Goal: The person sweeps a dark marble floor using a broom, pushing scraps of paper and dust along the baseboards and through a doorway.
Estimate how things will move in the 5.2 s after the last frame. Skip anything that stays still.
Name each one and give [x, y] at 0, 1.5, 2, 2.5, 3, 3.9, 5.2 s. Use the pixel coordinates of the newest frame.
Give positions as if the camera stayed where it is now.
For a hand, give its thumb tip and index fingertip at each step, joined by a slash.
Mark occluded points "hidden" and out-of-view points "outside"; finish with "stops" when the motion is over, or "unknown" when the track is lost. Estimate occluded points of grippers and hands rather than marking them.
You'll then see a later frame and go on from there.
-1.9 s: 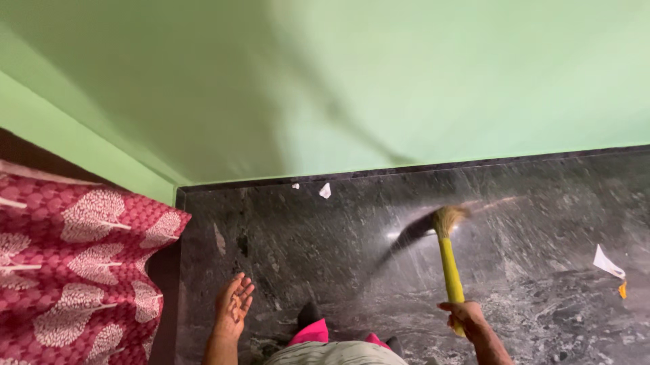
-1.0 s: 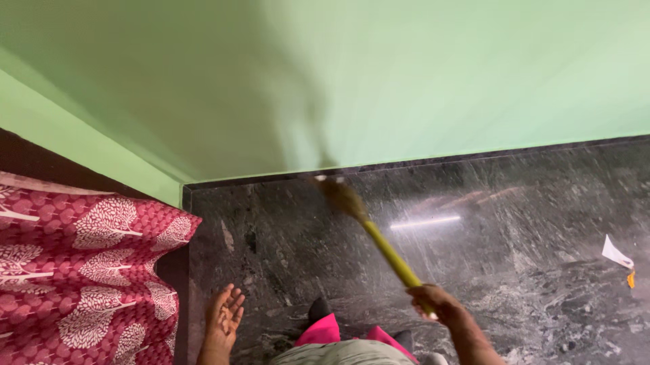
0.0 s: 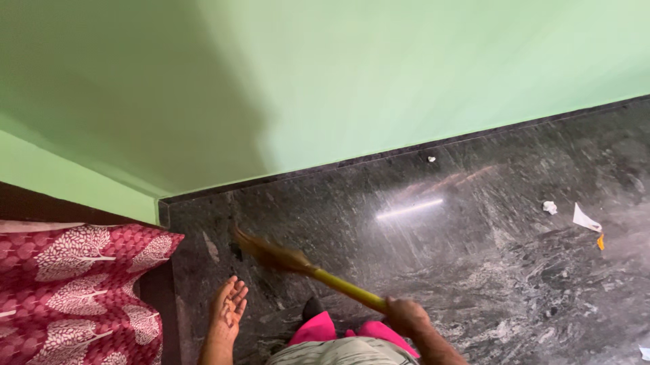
grass broom with yellow handle: [327, 278] [430, 269] [380, 239] [377, 265] [413, 239] [436, 261] [426, 299]
left hand: [230, 281]/[235, 277] [239, 262]/[243, 258] [256, 246]/[260, 242] [262, 240]/[266, 236] [273, 228]/[277, 224] [293, 219]/[295, 218] [356, 214]/[357, 215]
right hand: [387, 314]/[393, 305] [455, 323]/[472, 319] [420, 319]/[430, 299] [419, 318]/[420, 309] [413, 312]/[423, 307] [417, 328]/[432, 324] outside

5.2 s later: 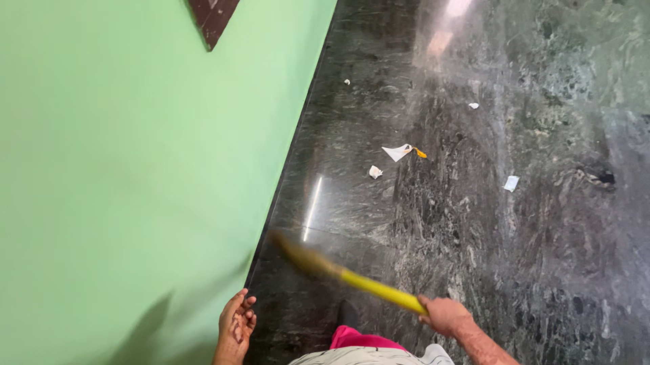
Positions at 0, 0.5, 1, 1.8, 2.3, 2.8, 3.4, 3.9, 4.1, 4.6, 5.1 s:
grass broom with yellow handle: [353, 278] [424, 248] [394, 255] [408, 215] [382, 218] [330, 197] [375, 160] [335, 189] [362, 160] [348, 206] [410, 177]
left hand: [240, 296]/[244, 292] [261, 271]/[264, 268] [278, 254]/[281, 252] [284, 218]/[287, 217] [267, 186]/[271, 187] [260, 173]/[265, 174] [268, 167]/[272, 169] [272, 158]/[276, 161] [264, 156]/[268, 159] [281, 150]/[285, 155] [312, 136]/[317, 141]
right hand: [422, 319]/[424, 302] [471, 284]/[480, 279] [472, 286]/[476, 276] [472, 283]/[475, 272] [433, 256]/[424, 241] [371, 244]/[372, 226] [380, 217]/[395, 202] [362, 223]/[365, 213] [370, 204]/[382, 194] [388, 239]/[389, 227] [417, 256]/[433, 238]

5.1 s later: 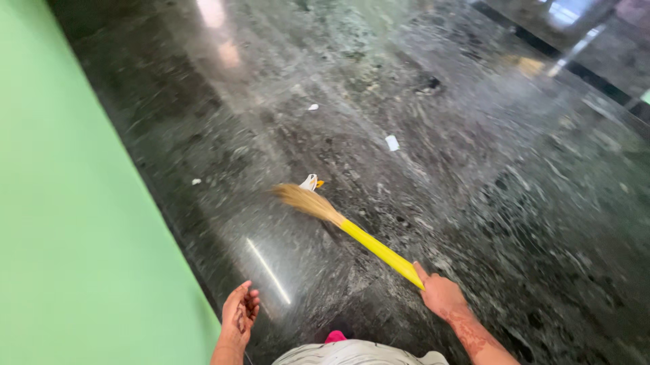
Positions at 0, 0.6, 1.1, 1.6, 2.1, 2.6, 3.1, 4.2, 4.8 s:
grass broom with yellow handle: [352, 230] [449, 283] [381, 303] [323, 223] [417, 333] [323, 203] [448, 284] [434, 218] [403, 248]
left hand: [243, 288]/[249, 283] [289, 247]/[293, 246] [265, 235]/[271, 234] [249, 223]/[256, 225] [250, 217]/[257, 219] [254, 210]/[261, 212] [269, 208]/[276, 210] [303, 178]/[307, 180] [306, 162]/[310, 165]
right hand: [425, 293]/[418, 265] [434, 360]/[440, 356] [359, 361]/[362, 359] [335, 318]/[345, 299] [378, 345]/[381, 349] [329, 266]/[333, 266] [407, 310]/[407, 314] [405, 279]/[421, 267] [382, 290]/[389, 282]

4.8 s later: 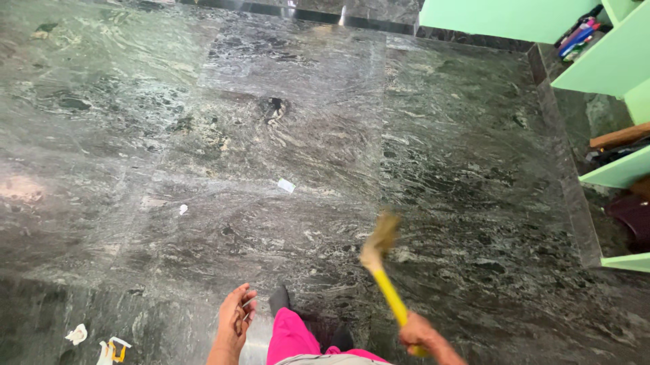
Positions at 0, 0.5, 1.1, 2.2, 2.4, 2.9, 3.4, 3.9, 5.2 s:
grass broom with yellow handle: [383, 281] [354, 228] [369, 253] [386, 247] [337, 242] [294, 191] [411, 213] [310, 188] [289, 142]
left hand: [241, 290]/[246, 286] [231, 281]/[236, 277] [220, 273]/[225, 269] [218, 251]/[223, 248] [220, 249]/[223, 246] [228, 231]/[234, 230] [242, 218]/[247, 216] [245, 209]/[250, 208] [238, 143]/[243, 145]
right hand: [401, 334]/[398, 319] [396, 298]/[395, 273] [380, 302]/[379, 291] [379, 285]/[381, 284] [347, 294]/[347, 277] [346, 248]/[349, 229] [400, 247]/[403, 247] [361, 235]/[356, 215] [344, 187]/[342, 171]

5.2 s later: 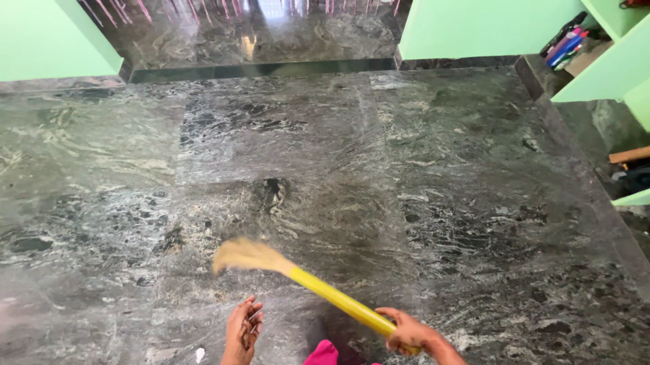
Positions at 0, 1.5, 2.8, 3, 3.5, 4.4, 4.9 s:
grass broom with yellow handle: [307, 280] [414, 210] [328, 190] [349, 205] [274, 214] [369, 213] [286, 212]
left hand: [248, 301]/[252, 296] [263, 264]/[267, 261] [344, 232]/[341, 235] [344, 240]/[340, 247] [288, 243]/[288, 248] [338, 234]/[336, 231] [281, 253]/[273, 257]
right hand: [390, 346]/[377, 310] [417, 266]/[424, 249] [433, 235]/[433, 236] [447, 235]/[448, 237] [432, 234]/[432, 235] [424, 230]/[425, 230] [408, 215]/[408, 216]

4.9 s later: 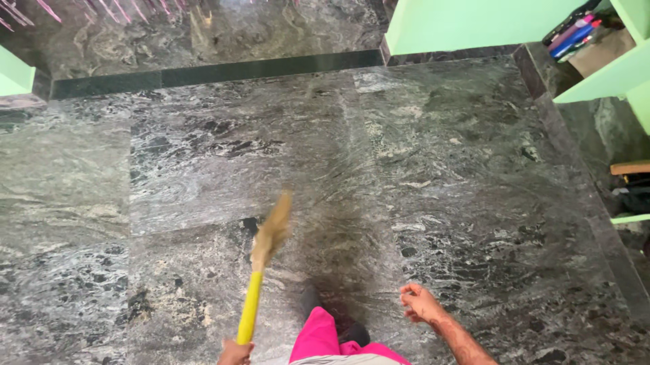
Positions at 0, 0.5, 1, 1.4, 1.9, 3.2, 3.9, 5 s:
grass broom with yellow handle: [255, 282] [198, 253] [336, 230] [225, 251] [204, 231] [223, 213] [293, 171] [304, 155]
left hand: [257, 340]/[247, 345] [234, 314]/[229, 324] [307, 276]/[298, 280] [237, 301]/[234, 309] [238, 281]/[238, 297] [251, 262]/[251, 274] [292, 214]/[287, 223] [280, 192]/[275, 185]
right hand: [398, 295]/[397, 291] [397, 287]/[396, 282] [407, 284]/[406, 279] [405, 259]/[403, 255] [400, 247]/[399, 245] [402, 226]/[401, 224] [398, 205]/[397, 204] [378, 188]/[378, 187]

